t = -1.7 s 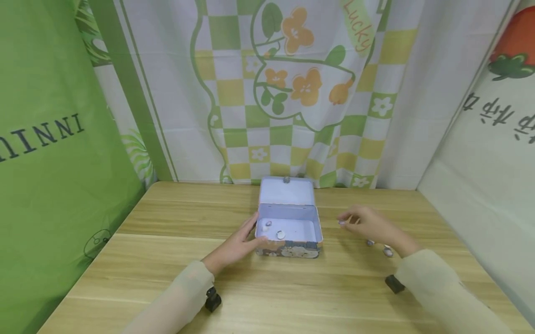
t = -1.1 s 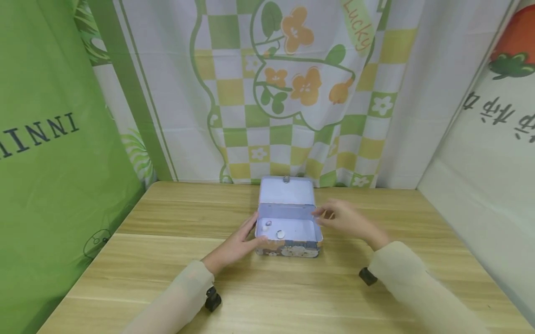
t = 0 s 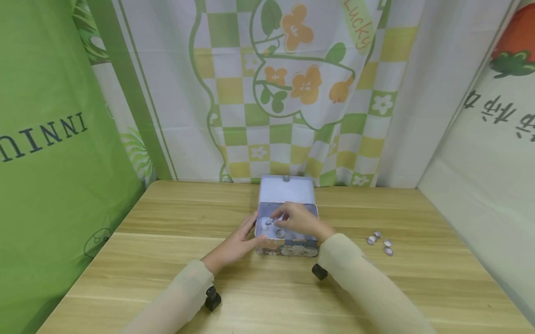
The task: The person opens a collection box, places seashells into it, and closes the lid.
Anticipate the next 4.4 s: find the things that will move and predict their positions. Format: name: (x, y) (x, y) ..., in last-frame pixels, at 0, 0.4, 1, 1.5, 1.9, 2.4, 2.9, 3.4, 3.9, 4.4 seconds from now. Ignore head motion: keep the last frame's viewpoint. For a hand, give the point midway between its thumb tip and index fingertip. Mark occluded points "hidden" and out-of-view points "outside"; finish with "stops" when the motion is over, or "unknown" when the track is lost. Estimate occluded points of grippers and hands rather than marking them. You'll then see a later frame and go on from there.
small purple-gray seashell: (370, 241) (370, 241) (370, 241) (370, 241) (370, 241) (370, 241) (370, 241) (370, 242) (368, 240) (358, 230)
right hand: (278, 221) (278, 222) (285, 220) (305, 220) (328, 220) (354, 225) (368, 238) (370, 241) (368, 238) (359, 228)

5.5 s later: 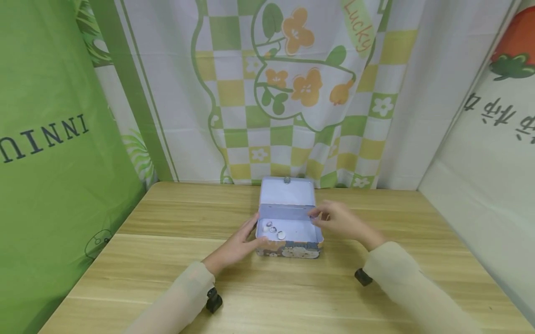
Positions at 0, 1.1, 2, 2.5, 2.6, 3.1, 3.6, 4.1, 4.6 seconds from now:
small purple-gray seashell: (313, 219) (272, 229) (272, 233) stops
right hand: (315, 219) (276, 229) (279, 226) (292, 222) (296, 222) (324, 219) (357, 220) (375, 230) (379, 235)

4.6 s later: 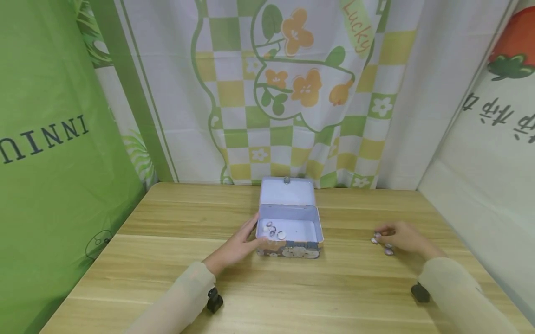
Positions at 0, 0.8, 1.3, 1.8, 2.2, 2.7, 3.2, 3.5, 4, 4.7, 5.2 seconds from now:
small purple-gray seashell: (377, 236) (374, 230) (361, 217) (339, 213) (318, 211) (297, 215) (285, 221) (282, 224) stops
right hand: (379, 234) (375, 229) (362, 216) (341, 212) (320, 211) (301, 216) (288, 220) (287, 220) (289, 218) (312, 216) (338, 222)

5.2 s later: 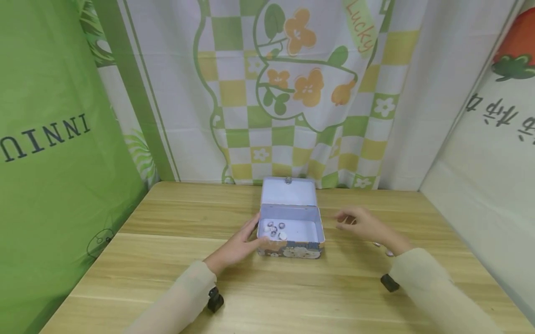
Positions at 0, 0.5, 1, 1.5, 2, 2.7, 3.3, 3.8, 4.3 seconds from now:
small white seashell: (377, 244) (377, 244) (377, 244) (376, 242) (367, 234) (342, 221) (314, 218) (299, 221) (293, 224)
right hand: (340, 222) (366, 230) (377, 240) (376, 241) (368, 233) (344, 221) (318, 220) (302, 222) (296, 223)

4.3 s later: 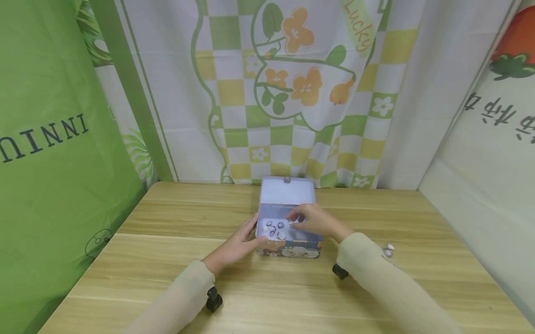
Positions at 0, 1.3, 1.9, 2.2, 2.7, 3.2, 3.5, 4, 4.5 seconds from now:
small purple-gray seashell: (388, 253) (388, 253) (388, 253) (388, 253) (388, 253) (387, 252) (387, 252) (387, 252) (374, 243)
right hand: (294, 222) (324, 218) (364, 224) (378, 233) (386, 248) (386, 251) (387, 251) (386, 251) (373, 242)

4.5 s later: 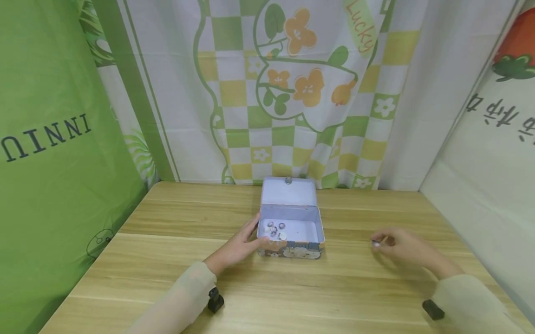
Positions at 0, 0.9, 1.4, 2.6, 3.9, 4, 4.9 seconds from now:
small purple-gray seashell: (376, 244) (326, 222) (306, 219) (295, 222) hidden hidden hidden
right hand: (374, 243) (327, 222) (307, 220) (297, 223) (360, 225) (365, 228) (390, 245)

